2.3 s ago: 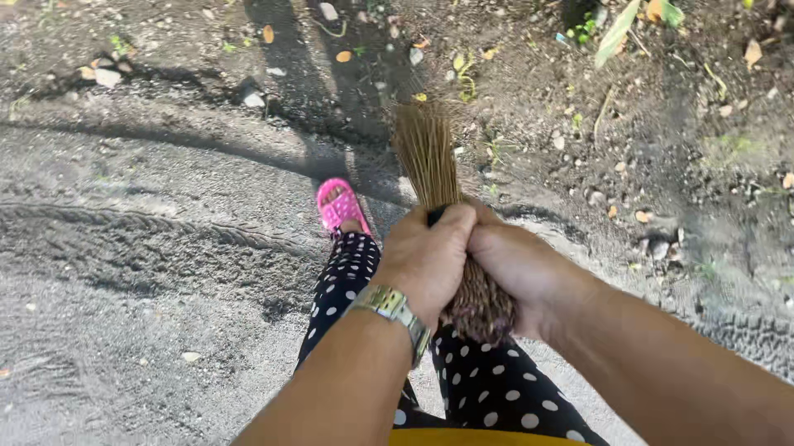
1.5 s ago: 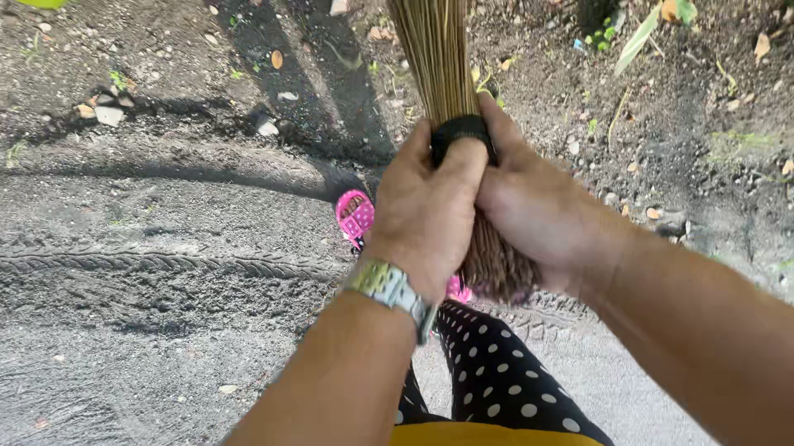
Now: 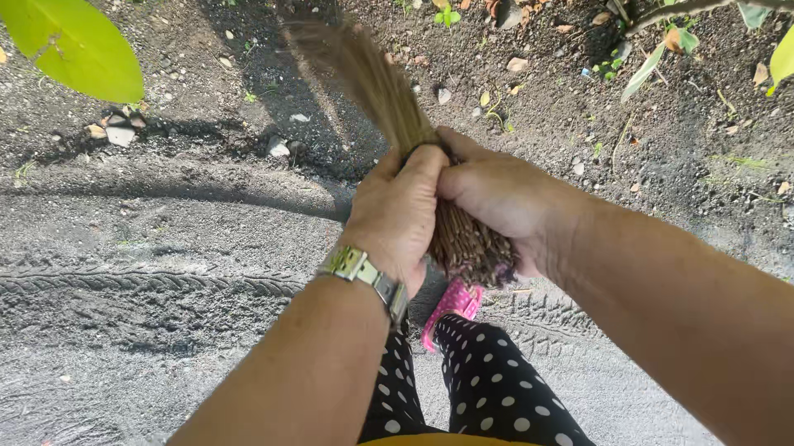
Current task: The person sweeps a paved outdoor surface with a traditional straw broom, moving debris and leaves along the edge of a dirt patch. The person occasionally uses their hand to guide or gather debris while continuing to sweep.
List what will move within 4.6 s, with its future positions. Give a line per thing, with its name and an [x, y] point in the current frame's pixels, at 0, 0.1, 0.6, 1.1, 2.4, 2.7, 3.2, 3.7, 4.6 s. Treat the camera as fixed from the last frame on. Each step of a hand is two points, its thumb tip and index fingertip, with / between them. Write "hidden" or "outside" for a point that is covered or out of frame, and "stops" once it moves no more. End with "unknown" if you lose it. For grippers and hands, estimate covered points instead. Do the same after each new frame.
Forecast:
straw broom with black band: [413, 134] [438, 124] [629, 194] [709, 219] [736, 157] [735, 267] [788, 318] outside outside
left hand: [441, 150]/[450, 144] [451, 158]/[461, 147] [662, 215]/[661, 215] [734, 236]/[726, 245] [770, 189]/[714, 182] [776, 310]/[700, 271] outside/[772, 336] outside outside
right hand: [411, 183]/[405, 134] [429, 189]/[439, 128] [626, 243]/[613, 199] [695, 253]/[665, 227] [742, 208]/[686, 185] [776, 312]/[717, 268] outside/[759, 327] outside outside

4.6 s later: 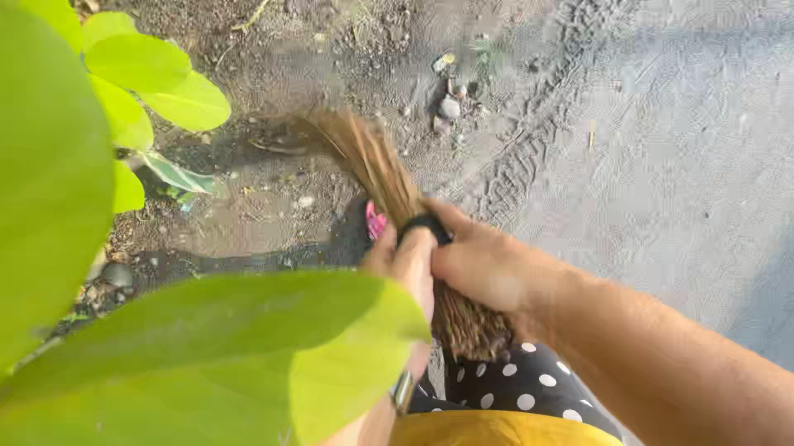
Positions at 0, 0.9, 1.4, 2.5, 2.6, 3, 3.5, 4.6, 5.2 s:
straw broom with black band: [404, 208] [544, 153] [467, 106] outside outside outside outside outside outside
left hand: [429, 215]/[439, 206] [576, 211]/[510, 178] [512, 143]/[464, 138] outside outside outside outside outside outside
right hand: [413, 249]/[415, 199] [552, 234]/[558, 169] [503, 168]/[480, 118] outside outside outside outside outside outside

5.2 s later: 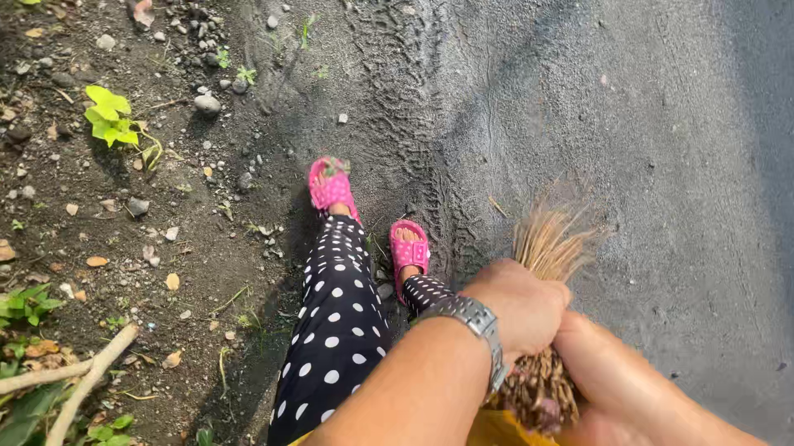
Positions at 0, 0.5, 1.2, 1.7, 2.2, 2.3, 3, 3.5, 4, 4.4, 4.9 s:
straw broom with black band: [546, 266] [458, 92] outside outside outside outside outside outside outside outside outside
left hand: [555, 289]/[531, 306] [474, 142]/[447, 117] outside outside outside outside outside outside outside outside outside
right hand: [501, 290]/[516, 260] [446, 172]/[469, 147] [485, 6]/outside outside outside outside outside outside outside outside outside

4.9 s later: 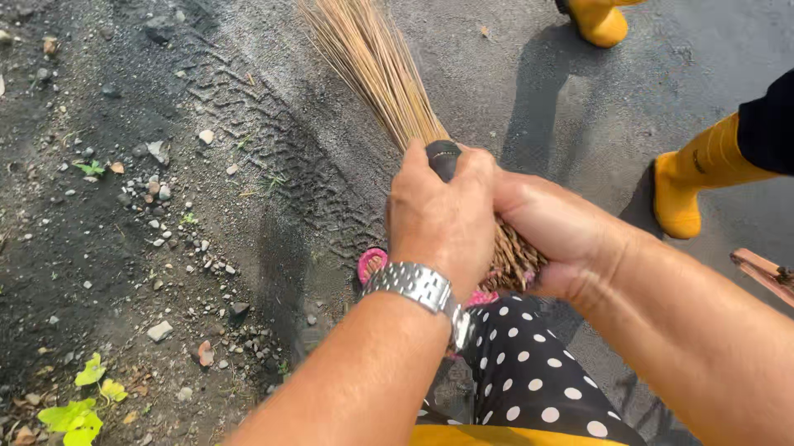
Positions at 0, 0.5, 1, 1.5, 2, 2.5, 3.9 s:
straw broom with black band: [422, 130] [489, 78] outside outside outside outside outside
left hand: [481, 155]/[447, 153] [521, 68]/[482, 90] outside outside outside/[323, 39] outside outside
right hand: [461, 181]/[436, 200] [506, 101]/[481, 129] outside outside outside outside outside

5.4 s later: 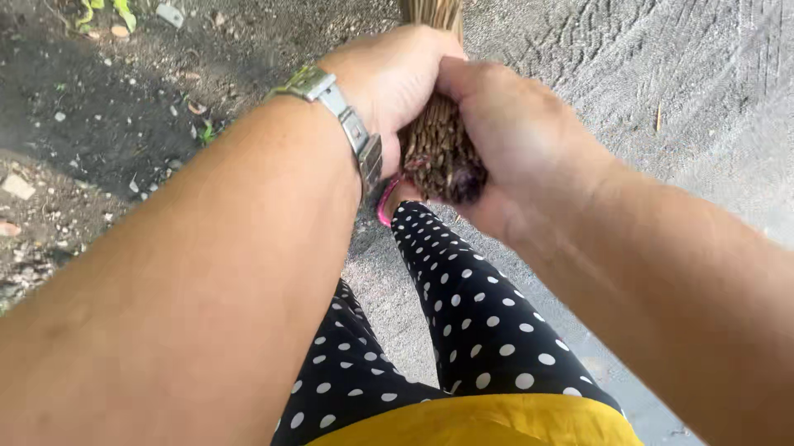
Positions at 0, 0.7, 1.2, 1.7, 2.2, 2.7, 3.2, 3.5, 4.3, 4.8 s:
straw broom with black band: [434, 105] outside outside outside outside outside outside outside outside outside
left hand: [461, 57]/[466, 74] outside/[664, 30] outside outside outside outside outside outside outside outside
right hand: [423, 76]/[400, 78] outside outside outside outside outside outside outside outside outside

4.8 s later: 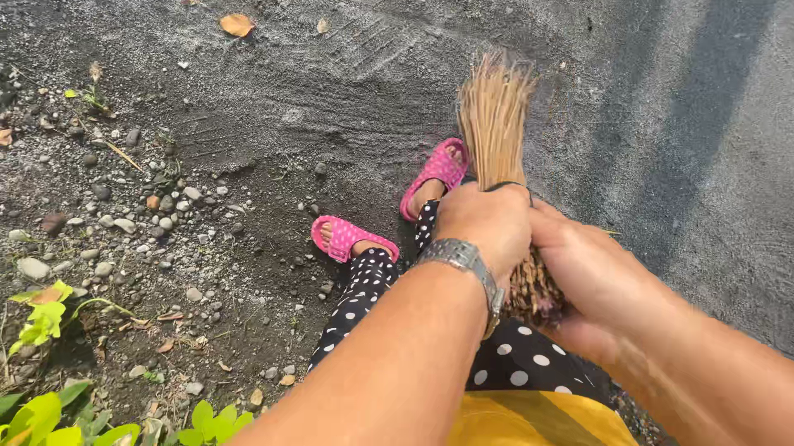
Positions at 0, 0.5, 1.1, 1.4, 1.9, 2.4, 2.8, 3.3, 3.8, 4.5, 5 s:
straw broom with black band: [501, 173] [634, 108] [632, 127] [659, 62] [746, 7] outside outside outside outside outside outside
left hand: [518, 191]/[510, 203] [688, 135]/[594, 113] outside outside outside outside outside outside unknown
right hand: [487, 211]/[464, 192] [657, 205]/[617, 176] [648, 168]/[618, 163] [758, 145]/[682, 134] [764, 30]/[728, 45] outside outside outside outside outside unknown

